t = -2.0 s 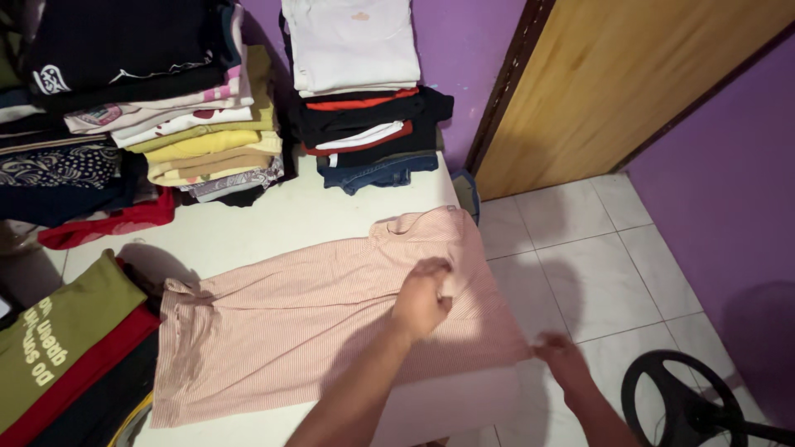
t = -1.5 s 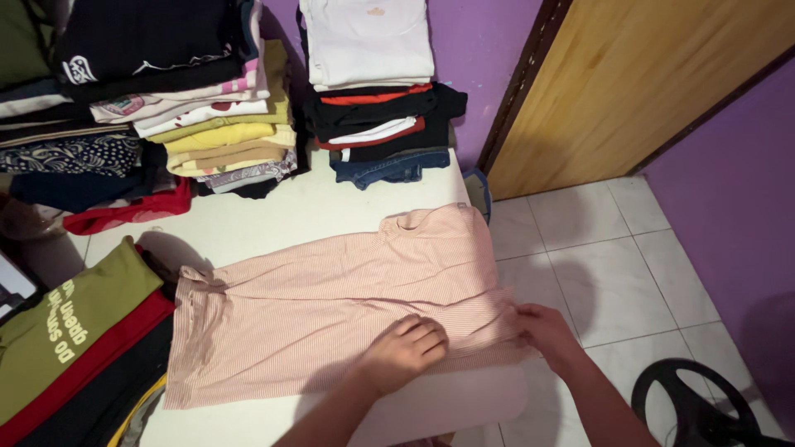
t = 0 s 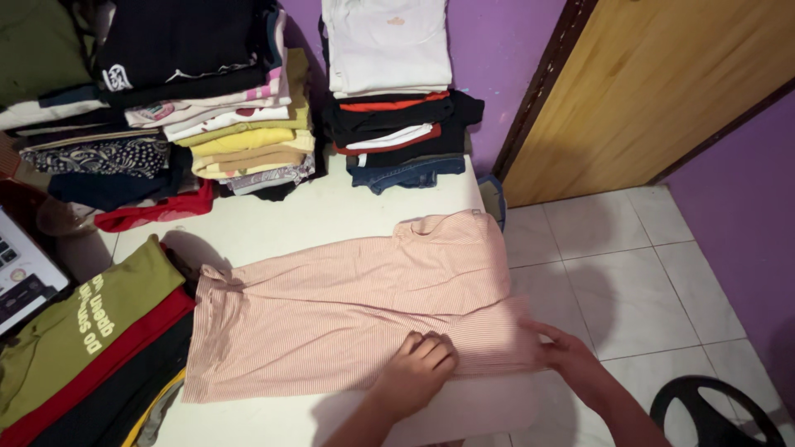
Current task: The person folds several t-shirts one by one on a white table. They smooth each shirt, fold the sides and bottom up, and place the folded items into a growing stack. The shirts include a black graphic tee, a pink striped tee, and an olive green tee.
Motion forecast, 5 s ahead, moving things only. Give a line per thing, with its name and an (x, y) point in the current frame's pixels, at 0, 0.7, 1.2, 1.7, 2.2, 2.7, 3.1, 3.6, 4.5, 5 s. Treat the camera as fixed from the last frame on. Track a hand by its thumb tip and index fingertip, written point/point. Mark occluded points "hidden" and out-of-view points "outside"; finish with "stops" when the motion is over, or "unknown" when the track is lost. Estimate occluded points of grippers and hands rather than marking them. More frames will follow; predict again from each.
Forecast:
pink striped t-shirt: (363, 313) (376, 320) (388, 302) (387, 296) (369, 329) (367, 329) (374, 327) (365, 333) (389, 331) (383, 330)
left hand: (445, 376)/(454, 357) (421, 241)/(422, 197) (420, 190)/(404, 201) (441, 210)/(437, 204) (456, 392)/(466, 393) (320, 291)/(322, 259) (273, 278)/(270, 254) (230, 321)/(222, 288) (242, 297)/(231, 285) (203, 333)/(195, 337)
right hand: (539, 351)/(524, 324) (522, 271)/(511, 272) (528, 260)/(519, 263) (531, 261)/(520, 260) (539, 264)/(534, 261) (425, 312)/(427, 288) (431, 326)/(430, 307) (438, 324)/(439, 324) (522, 261)/(521, 244) (532, 273)/(514, 261)

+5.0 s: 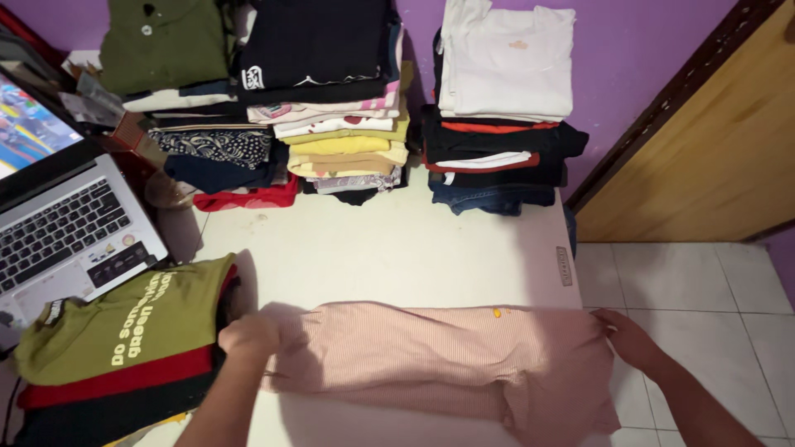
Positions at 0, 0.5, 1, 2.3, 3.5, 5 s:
pink striped t-shirt: (441, 356) (452, 350) (448, 310) (438, 304) (446, 302) (433, 277)
left hand: (273, 326)/(264, 327) (295, 308)/(294, 310) (310, 263)/(308, 258) (320, 322)/(354, 304) (301, 255)/(301, 255) (281, 245)/(256, 227)
right hand: (606, 326)/(586, 309) (638, 316)/(626, 314) (615, 284)/(641, 273) (481, 327)/(483, 286) (594, 282)/(619, 270) (480, 323)/(474, 301)

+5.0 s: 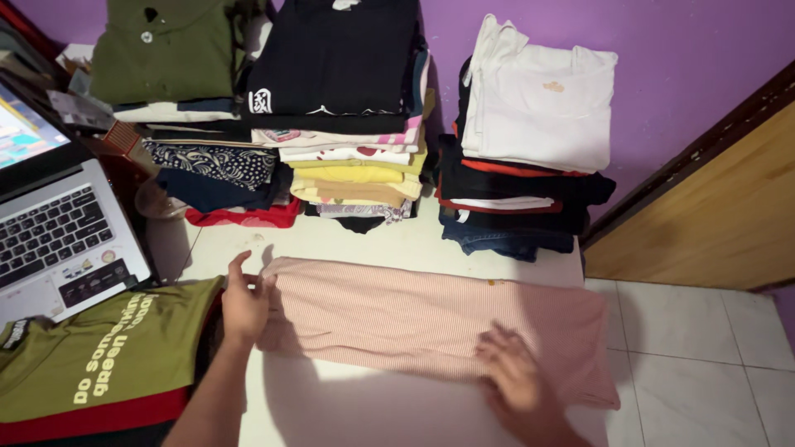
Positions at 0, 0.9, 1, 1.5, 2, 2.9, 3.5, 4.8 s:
pink striped t-shirt: (435, 325) (433, 330) (435, 328) (424, 325) (429, 328) (443, 331) (482, 331) (494, 334)
left hand: (273, 278)/(247, 255) (377, 369)/(386, 347) (423, 371)/(431, 355) (522, 346)/(515, 341) (485, 312)/(479, 281) (310, 315)/(269, 319) (424, 313)/(415, 273) (398, 278)/(401, 258)
right hand: (482, 382)/(477, 357) (567, 414)/(544, 385) (588, 429)/(564, 396) (583, 359)/(573, 344) (601, 362)/(583, 334) (514, 332)/(512, 310) (527, 316)/(496, 309) (494, 327)/(512, 290)

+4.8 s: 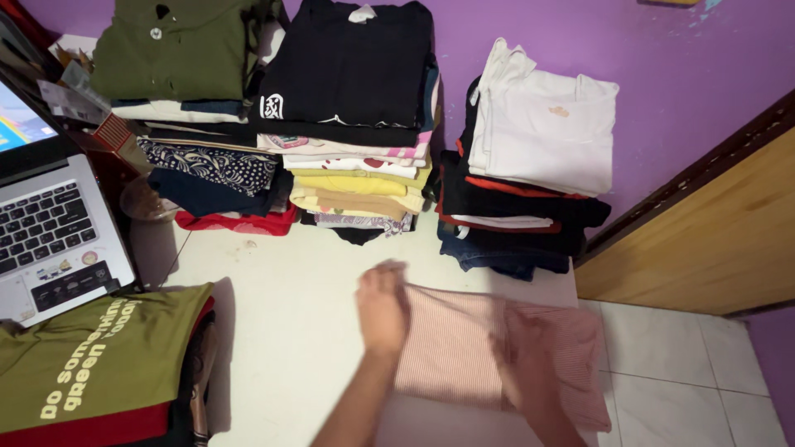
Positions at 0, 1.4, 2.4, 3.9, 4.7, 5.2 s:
pink striped t-shirt: (491, 351) (492, 354) (505, 355) (514, 350) (494, 390) (496, 389)
left hand: (397, 289)/(402, 270) (403, 305)/(380, 282) (458, 292)/(427, 263) (495, 339)/(472, 327) (455, 436)/(458, 435) (455, 402)/(439, 388)
right hand: (490, 344)/(510, 308) (392, 400)/(386, 385) (463, 402)/(474, 397) (561, 372)/(539, 371) (559, 422)/(529, 402) outside

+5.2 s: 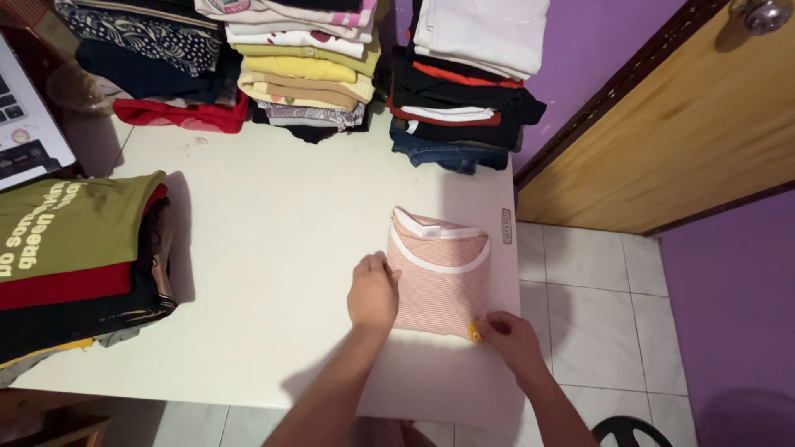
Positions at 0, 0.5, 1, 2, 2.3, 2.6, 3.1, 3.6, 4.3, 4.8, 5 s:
pink striped t-shirt: (439, 276) (439, 275) (441, 222) outside outside outside outside stops
olive green t-shirt with slogan: (68, 226) (68, 226) (68, 226) (68, 226) (68, 226) (68, 226) (68, 226) (38, 237) (173, 206) (388, 255) (403, 260)
left hand: (397, 273)/(384, 262) (431, 292)/(429, 261) (396, 227)/(416, 211) outside outside outside outside (156, 198)/(103, 167) (101, 202)/(138, 196) (297, 253)/(314, 247) (330, 225)/(347, 200)
right hand: (479, 325)/(481, 324) (471, 290)/(469, 288) (489, 242)/(481, 227) outside outside outside (206, 120)/(206, 112) (151, 241)/(152, 239) (190, 185)/(134, 203) (416, 211)/(387, 196) (443, 232)/(421, 218)

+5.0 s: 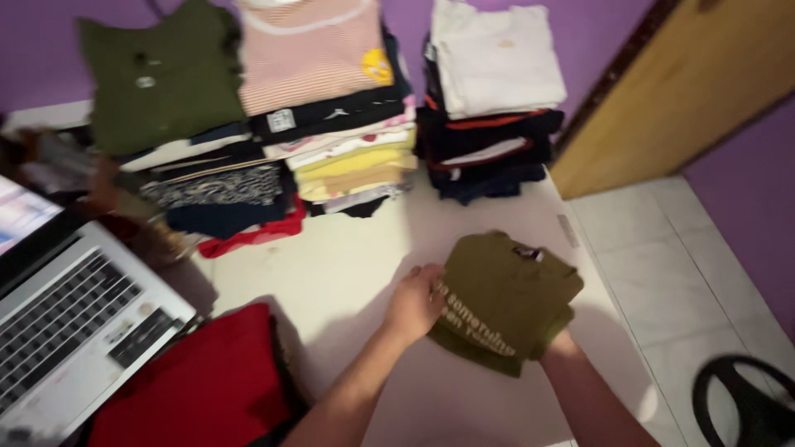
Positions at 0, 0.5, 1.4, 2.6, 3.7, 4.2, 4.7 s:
olive green t-shirt with slogan: (503, 302) (511, 312) (518, 282) outside (494, 331) (466, 323) (478, 329)
left hand: (436, 295)/(442, 268) (500, 264)/(525, 232) (499, 229)/(483, 229) (301, 200)/(309, 155) (557, 211)/(585, 184) (341, 313)/(314, 297) (339, 318)/(322, 322)
right hand: (539, 271)/(508, 260) (603, 279)/(565, 264) (613, 207)/(598, 206) outside (658, 417)/(659, 407) (627, 312)/(602, 329) (625, 274)/(604, 275)

